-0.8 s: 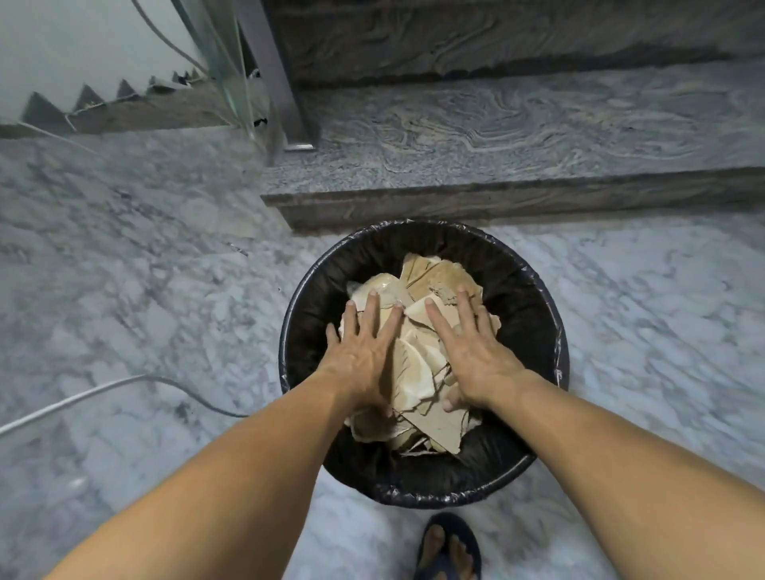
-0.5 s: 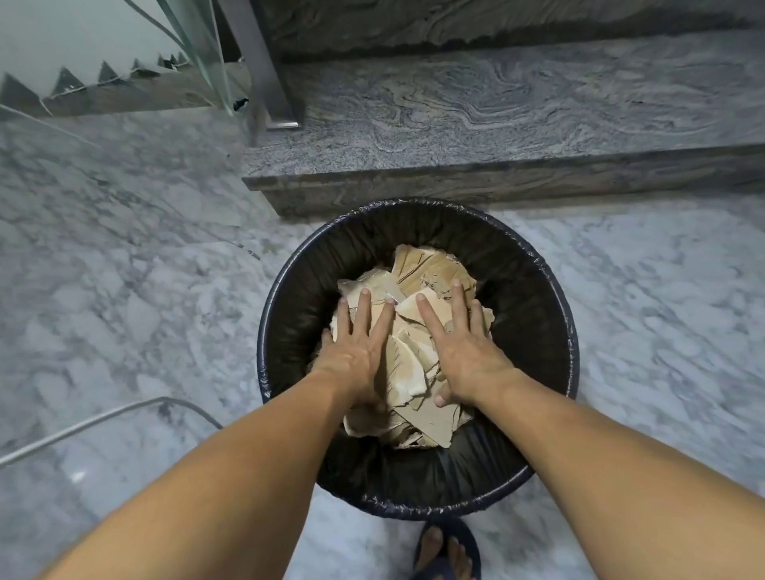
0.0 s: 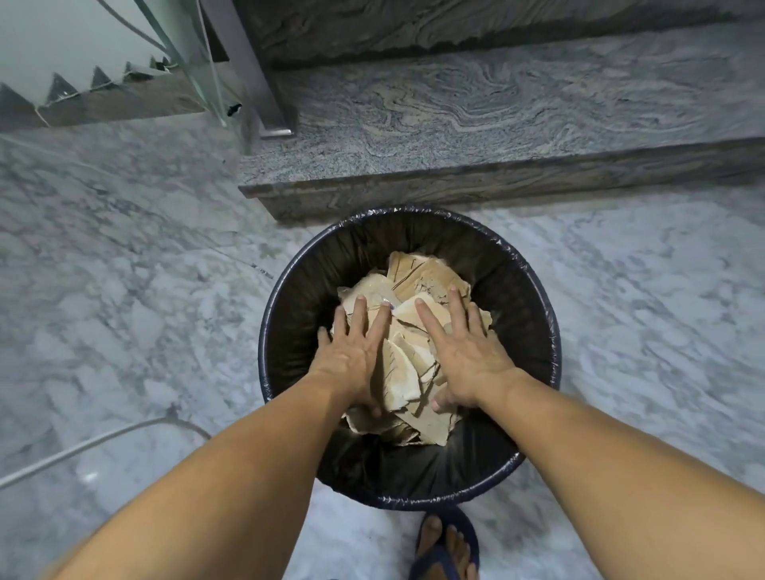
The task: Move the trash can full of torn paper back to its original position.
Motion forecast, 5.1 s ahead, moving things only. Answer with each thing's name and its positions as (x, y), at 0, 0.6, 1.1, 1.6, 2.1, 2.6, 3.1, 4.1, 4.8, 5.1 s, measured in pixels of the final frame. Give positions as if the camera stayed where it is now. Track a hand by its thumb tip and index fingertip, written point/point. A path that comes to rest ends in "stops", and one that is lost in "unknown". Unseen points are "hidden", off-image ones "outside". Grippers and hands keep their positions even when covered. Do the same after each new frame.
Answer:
black round trash can of torn paper: (409, 356) (404, 353) (521, 375) hidden hidden hidden hidden hidden hidden hidden
left hand: (380, 414)/(384, 299) (292, 290)/(288, 267) (394, 215)/(416, 209) unknown
right hand: (435, 404)/(419, 296) (538, 411)/(563, 343) outside unknown

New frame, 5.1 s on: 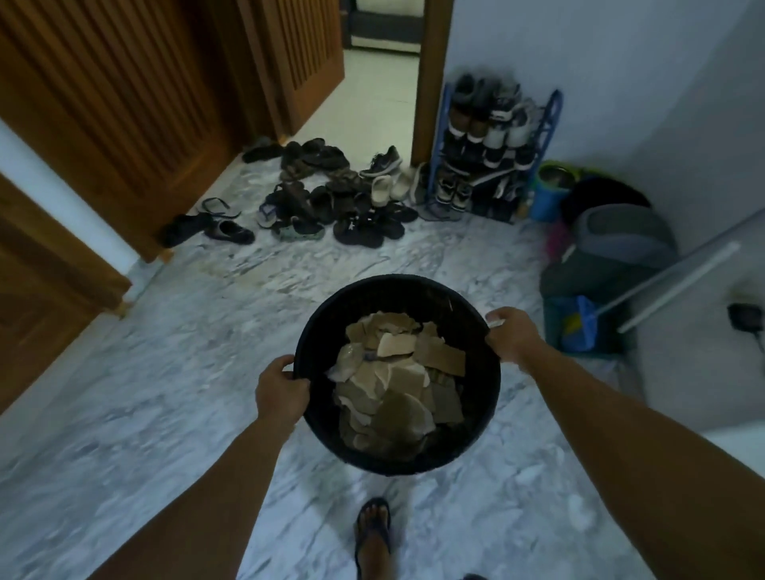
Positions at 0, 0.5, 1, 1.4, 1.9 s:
black round trash can of torn paper: (397, 374) (527, 337) (608, 358) (618, 369) (627, 368)
left hand: (305, 384)/(300, 360) (465, 325)/(452, 310) (557, 341)/(544, 331) (576, 357)/(570, 349) (609, 358)/(572, 347)
right hand: (488, 336)/(488, 320) (610, 329)/(607, 322) (670, 362)/(674, 360) (668, 380)/(667, 378) (671, 380)/(671, 373)

